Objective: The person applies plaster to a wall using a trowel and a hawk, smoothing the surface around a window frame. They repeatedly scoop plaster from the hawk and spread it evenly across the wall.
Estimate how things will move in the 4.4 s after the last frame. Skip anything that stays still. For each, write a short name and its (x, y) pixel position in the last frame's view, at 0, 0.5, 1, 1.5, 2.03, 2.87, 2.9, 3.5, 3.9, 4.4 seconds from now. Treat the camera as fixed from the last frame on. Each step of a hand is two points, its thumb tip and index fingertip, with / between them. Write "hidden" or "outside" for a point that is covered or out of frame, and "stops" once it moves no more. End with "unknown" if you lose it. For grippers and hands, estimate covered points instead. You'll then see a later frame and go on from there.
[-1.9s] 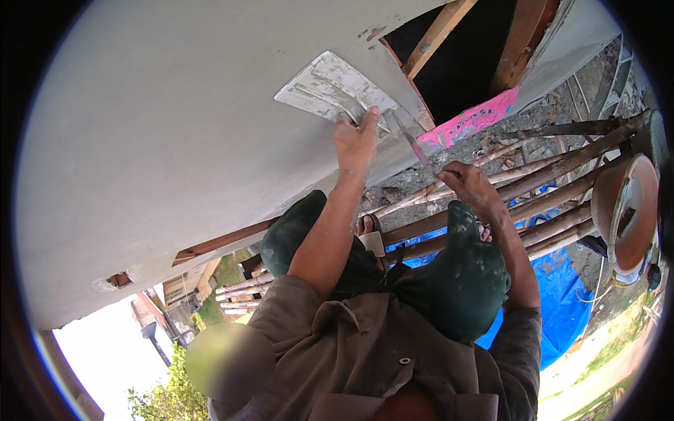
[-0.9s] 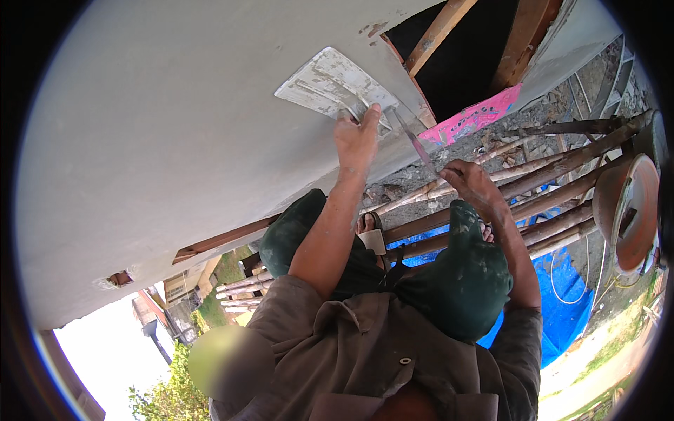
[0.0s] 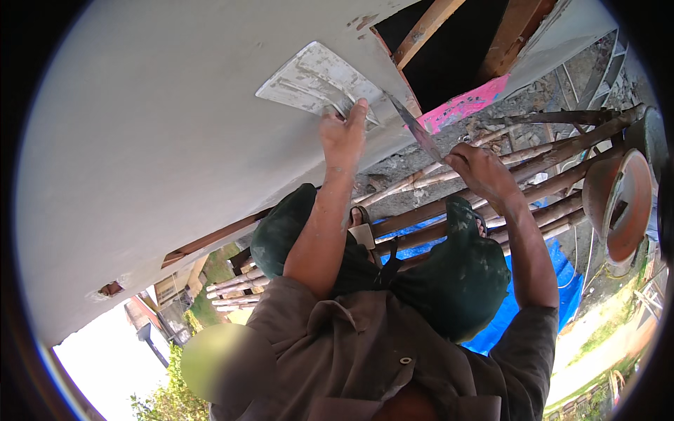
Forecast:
pointed steel trowel with wooden handle: (421, 135) (415, 133) (412, 128) (421, 136) (413, 132) (427, 142) (429, 144) (413, 133) (408, 132) (404, 127)
right hand: (452, 159)/(457, 160) (448, 157)/(455, 162) (458, 165)/(470, 169) (455, 162)/(464, 165) (450, 160)/(459, 162) (472, 181)/(479, 181) (469, 179)/(476, 179) (444, 156)/(450, 157) (448, 163)/(457, 166) (453, 172)/(463, 168)

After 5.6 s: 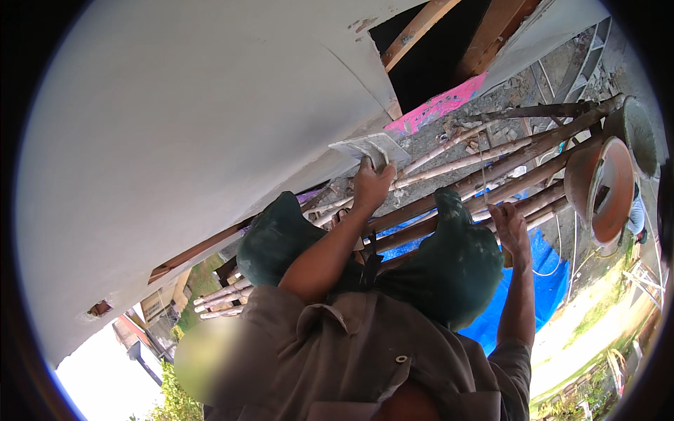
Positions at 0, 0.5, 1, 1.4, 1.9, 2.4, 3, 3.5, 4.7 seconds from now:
white rectangular plastering float: (369, 151) (359, 160) (350, 228) (371, 185) (403, 163) (467, 30) hidden hidden hidden
pointed steel trowel with wooden handle: (483, 174) (445, 156) (460, 128) (485, 134) (523, 154) (568, 123) (527, 124) stops
left hand: (393, 164)/(376, 160) (385, 171)/(377, 165) (354, 237)/(360, 207) (356, 205)/(355, 179) (359, 210)/(370, 188) (408, 152)/(388, 91) unknown
right hand: (493, 207)/(500, 212) (468, 193)/(468, 190) (481, 190)/(487, 183) (496, 198)/(506, 194) (501, 201)/(499, 198) (537, 146)/(532, 146) (502, 146)/(498, 145) (501, 150)/(497, 148) (505, 153)/(499, 151)

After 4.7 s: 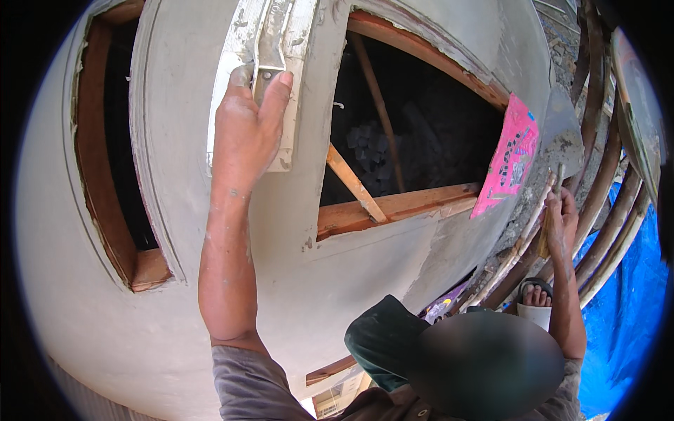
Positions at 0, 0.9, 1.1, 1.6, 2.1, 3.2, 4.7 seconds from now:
pointed steel trowel with wooden handle: (560, 139) (559, 138) (553, 154) (412, 1) (388, 3) (410, 28) (402, 96)
right hand: (551, 193)/(550, 191) (553, 195)/(552, 191) (538, 189)/(545, 177) (475, 92)/(468, 45) (458, 78)/(446, 33) (471, 123)/(467, 66) (461, 200)/(464, 140)

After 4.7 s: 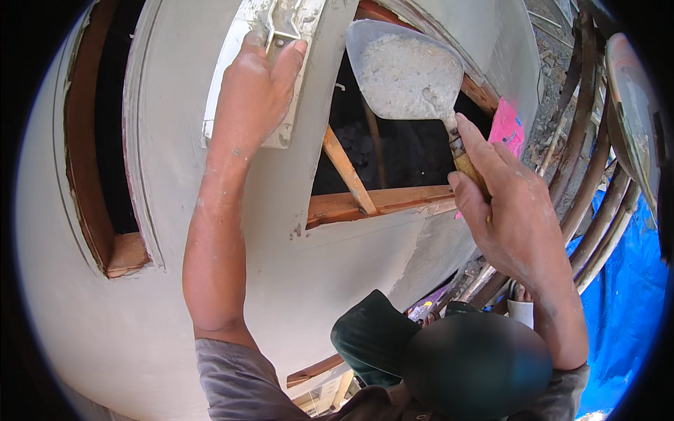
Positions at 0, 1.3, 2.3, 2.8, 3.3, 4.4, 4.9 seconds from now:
white rectangular plastering float: (278, 32) (278, 28) (281, 116) (239, 181) (256, 194) (410, 312) (410, 310)
pointed steel trowel with wooden handle: (409, 76) outside (472, 148) (512, 147) (506, 158) (380, 200) (376, 190)
left hand: (299, 42)/(269, 46) (291, 51)/(273, 49) (291, 42)/(268, 24) (260, 202)/(241, 188) (276, 220)/(257, 205) (407, 337)/(404, 323) (404, 336)/(404, 321)
right hand: (464, 179)/(466, 122) (452, 56)/(446, 20) (504, 249)/(512, 204) (526, 231)/(538, 198) (518, 237)/(532, 204) (415, 233)/(434, 223) (416, 213)/(433, 208)

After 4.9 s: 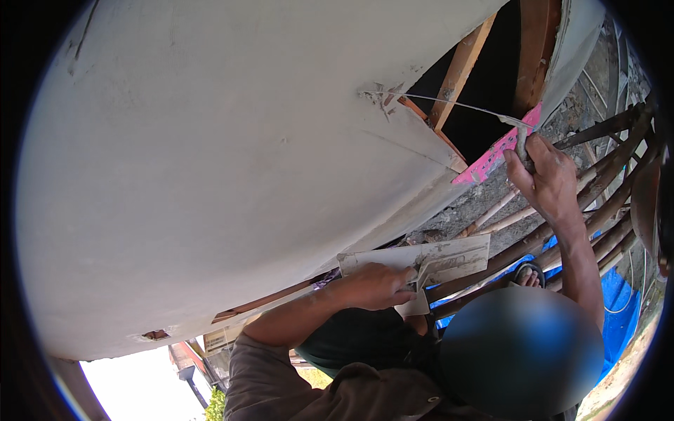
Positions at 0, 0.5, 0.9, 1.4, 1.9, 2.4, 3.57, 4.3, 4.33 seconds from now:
white rectangular plastering float: (421, 267) (420, 266) (420, 266) (418, 265) (424, 252) (281, 28) outside outside outside
pointed steel trowel with wooden handle: (469, 107) (467, 96) (476, 103) (474, 95) (572, 231) (557, 220) (544, 220) stops
left hand: (411, 298)/(407, 278) (414, 298)/(408, 279) (414, 297)/(408, 277) (413, 296)/(405, 275) (411, 297)/(402, 275) (292, 189)/(249, 135) (356, 97)/(325, 58) (348, 100)/(316, 68) (349, 99)/(316, 67)
right hand: (510, 155)/(531, 160) (517, 142)/(540, 147) (527, 147)/(548, 152) (521, 141)/(542, 147) (591, 270)/(593, 259) (570, 272)/(575, 260) (557, 271)/(563, 265) stops

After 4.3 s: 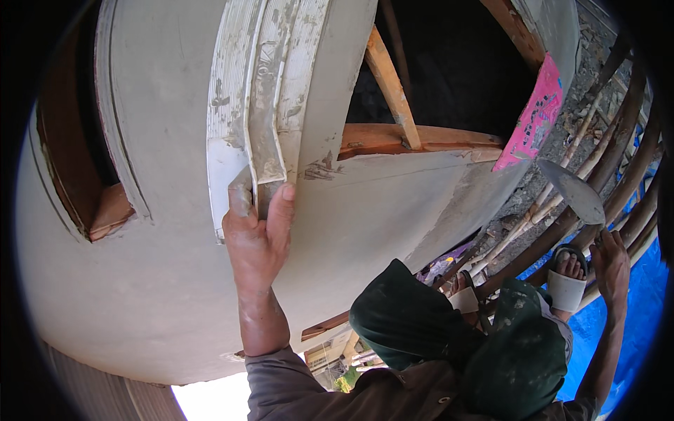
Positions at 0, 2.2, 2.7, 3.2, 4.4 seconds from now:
white rectangular plastering float: (264, 105) (256, 122) (259, 120) (264, 108) (263, 114)
pointed steel trowel with wooden handle: (575, 194) hidden hidden hidden (556, 32)

